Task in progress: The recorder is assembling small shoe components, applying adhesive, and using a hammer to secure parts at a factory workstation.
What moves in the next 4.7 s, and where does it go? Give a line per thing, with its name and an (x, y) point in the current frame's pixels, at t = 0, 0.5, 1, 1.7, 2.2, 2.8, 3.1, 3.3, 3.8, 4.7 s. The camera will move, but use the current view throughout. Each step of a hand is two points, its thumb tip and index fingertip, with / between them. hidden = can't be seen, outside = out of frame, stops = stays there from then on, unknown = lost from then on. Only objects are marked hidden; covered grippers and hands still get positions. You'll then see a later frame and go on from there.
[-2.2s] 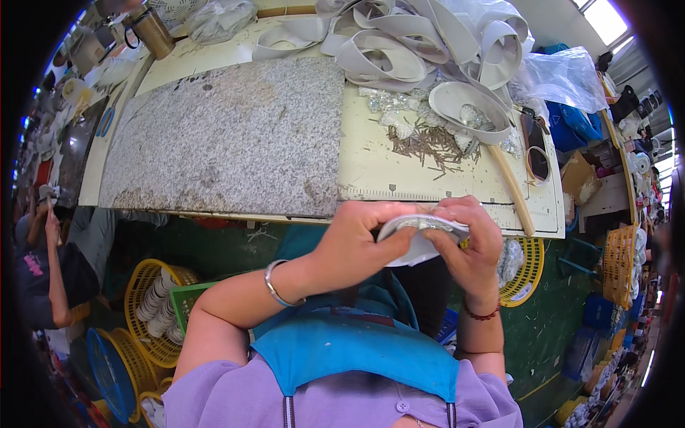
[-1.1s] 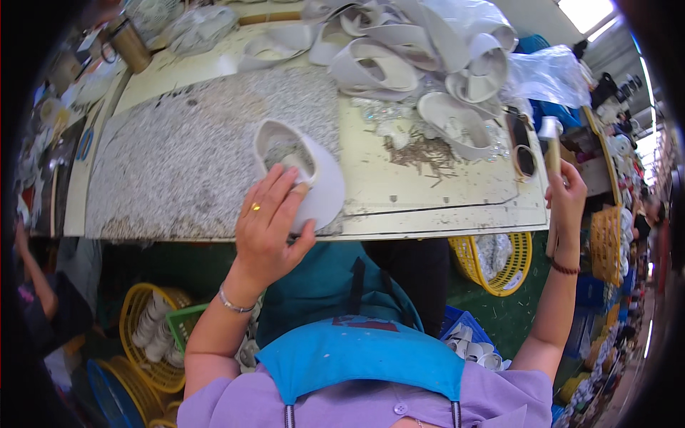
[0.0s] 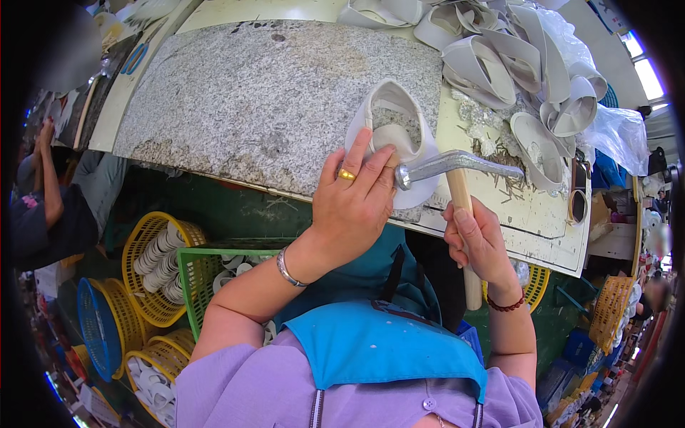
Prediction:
white shoe upper: (395, 139) (395, 141) (395, 141) (394, 139) (394, 135) (399, 136) (277, 40) (230, 13) (232, 7) (232, 7)
wooden-handled hammer: (461, 203) (460, 203) (481, 197) (466, 203) (476, 180) (459, 203) (516, 233) (541, 245) (545, 241) (545, 241)
left hand: (385, 189)/(391, 160) (386, 190)/(395, 160) (384, 189)/(394, 159) (378, 193)/(400, 162) (383, 183)/(389, 148) (384, 181)/(396, 144) (272, 62)/(270, 23) (280, 38)/outside (332, 97)/(339, 66) (348, 101)/(355, 72)
right hand: (459, 206)/(445, 218) (455, 216)/(454, 208) (459, 212)/(459, 200) (459, 218)/(458, 206) (465, 199)/(468, 183) (457, 217)/(457, 201) (508, 241)/(512, 233) (531, 251)/(541, 247) (569, 195)/(577, 194) (562, 186)/(577, 194)

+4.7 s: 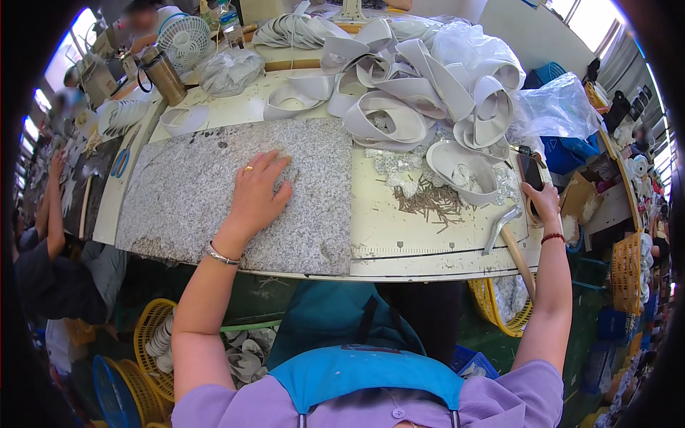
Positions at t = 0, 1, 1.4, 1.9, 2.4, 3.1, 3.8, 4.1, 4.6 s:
white shoe upper: (462, 172) (462, 172) (462, 172) (447, 183) (411, 183) (326, 191) stops
left hand: (287, 184)/(287, 158) (408, 212)/(418, 200) (406, 205)/(414, 194) (430, 181)/(422, 157) (409, 168)/(419, 149) (379, 195)/(385, 177) (403, 179)/(404, 171) (408, 208)/(414, 196) (413, 210)/(410, 195)
right hand: (522, 187)/(542, 187) (522, 186)/(540, 189) (518, 176)/(531, 165) (455, 212)/(458, 202) (457, 190)/(456, 176) (416, 225)/(420, 214) (442, 216)/(447, 216) (437, 215)/(441, 212) (449, 200)/(451, 200)

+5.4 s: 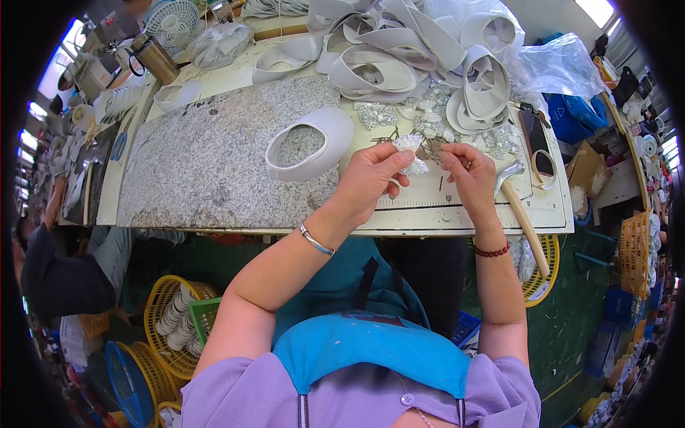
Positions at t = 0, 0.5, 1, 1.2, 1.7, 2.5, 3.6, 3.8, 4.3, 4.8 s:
white shoe upper: (309, 144) (309, 144) (309, 144) (309, 144) (309, 144) (309, 144) (309, 144) (309, 144) (309, 144) (326, 136)
silver glitter bow: (410, 153) (408, 160) (409, 162) (408, 163) (412, 170) (412, 178) (412, 189) (414, 188) (406, 183) (419, 200)
small metal pin: (439, 151) (417, 175) (419, 174) (420, 174) hidden hidden hidden hidden hidden hidden
left hand: (410, 155)/(413, 161) (407, 162)/(412, 164) (405, 169)/(411, 168) (406, 169)/(412, 168) (410, 176)/(412, 174) (402, 181)/(410, 184) (415, 197)/(414, 192) (417, 196)/(415, 193) (409, 184)/(413, 187) (344, 160)/(343, 131)
right hand: (442, 154)/(441, 147) (424, 181)/(421, 178) (426, 182)/(423, 180) (428, 183)/(423, 181) (424, 183)/(425, 183) (427, 192)/(429, 185) (422, 195)/(423, 192) (421, 196)/(421, 190) (417, 191)/(418, 182) (426, 199)/(427, 191)

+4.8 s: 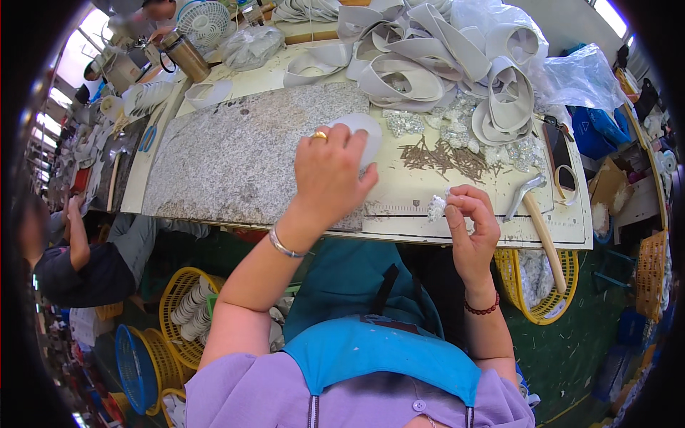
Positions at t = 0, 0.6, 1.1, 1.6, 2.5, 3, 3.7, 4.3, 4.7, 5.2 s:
white shoe upper: (353, 141) (410, 170) (407, 185) (405, 186) (421, 197) (427, 206) (428, 203) (433, 205) (422, 208) (423, 208)
silver glitter bow: (441, 208) (415, 198) (410, 202) (404, 207) (425, 220) (436, 227) (438, 230) (446, 218) (433, 219) (424, 221)
left hand: (369, 166)/(370, 137) (385, 146)/(397, 144) (380, 166)/(391, 159) (395, 185)/(397, 165) (415, 204)/(418, 187) (426, 213)/(437, 197) (428, 221)/(434, 208) (427, 218)/(431, 208) (414, 208)/(413, 176) (407, 213)/(414, 205)
right hand: (448, 208)/(449, 200) (426, 207)/(431, 197) (399, 227)/(397, 220) (423, 210)/(422, 200) (437, 198)/(434, 188) (456, 196)/(452, 167) (451, 190)/(445, 165) (437, 219)/(447, 204) (433, 219)/(441, 209) (424, 216)/(431, 206)

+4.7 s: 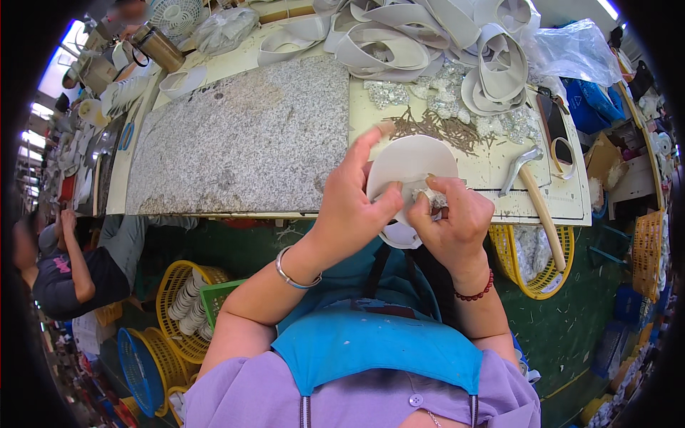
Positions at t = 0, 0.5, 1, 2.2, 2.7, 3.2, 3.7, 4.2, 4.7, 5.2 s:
white shoe upper: (411, 184) (413, 184) (417, 181) (438, 189) (431, 178) (435, 178) (437, 175) (432, 175) stops
left hand: (402, 185)/(399, 149) (394, 190)/(402, 181) (394, 198)/(404, 186) (409, 222)/(423, 179) (403, 206)/(413, 166) (405, 206)/(416, 165) (409, 205)/(420, 167) (402, 199)/(413, 169) (406, 192)/(418, 168) (411, 189)/(423, 172)
right hand: (424, 196)/(432, 184) (413, 193)/(421, 181) (414, 192)/(423, 178) (420, 191)/(435, 175) (428, 190)/(433, 164) (428, 189)/(437, 165) (428, 191)/(437, 169) (437, 192)/(436, 178) stops

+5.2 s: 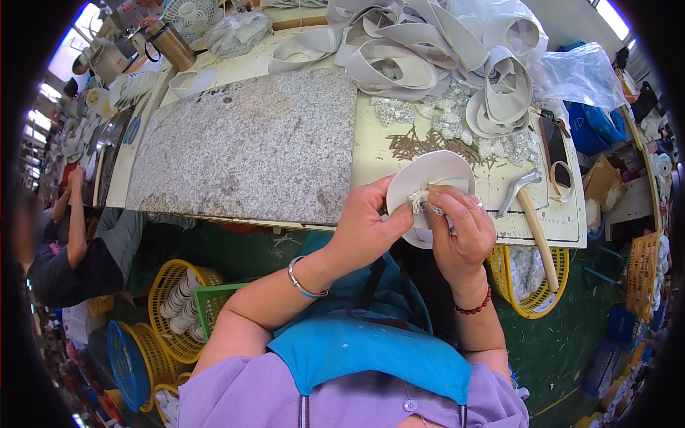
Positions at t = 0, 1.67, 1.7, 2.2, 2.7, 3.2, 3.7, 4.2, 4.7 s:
white shoe upper: (430, 193) (430, 206) (430, 206) (432, 212) (433, 219) (430, 215) (431, 215) (427, 215) (433, 214)
silver glitter bow: (422, 202) (435, 212) (435, 212) (437, 217) (440, 219) (431, 219) (429, 220) (430, 219) (436, 223)
left hand: (412, 208)/(424, 192) (421, 208)/(433, 188) (421, 210)/(433, 190) (423, 210)/(435, 192) (422, 213)/(433, 202) (420, 212)/(432, 194) (420, 213)/(426, 195) (419, 211)/(431, 193) (422, 218)/(438, 198)
right hand: (436, 207)/(436, 196) (441, 213)/(448, 203) (442, 214)/(448, 203) (447, 215)/(454, 204) (444, 220)/(453, 207) (444, 221)/(449, 215) (438, 225)/(446, 222) (440, 221)/(445, 219) (446, 224)/(455, 215)

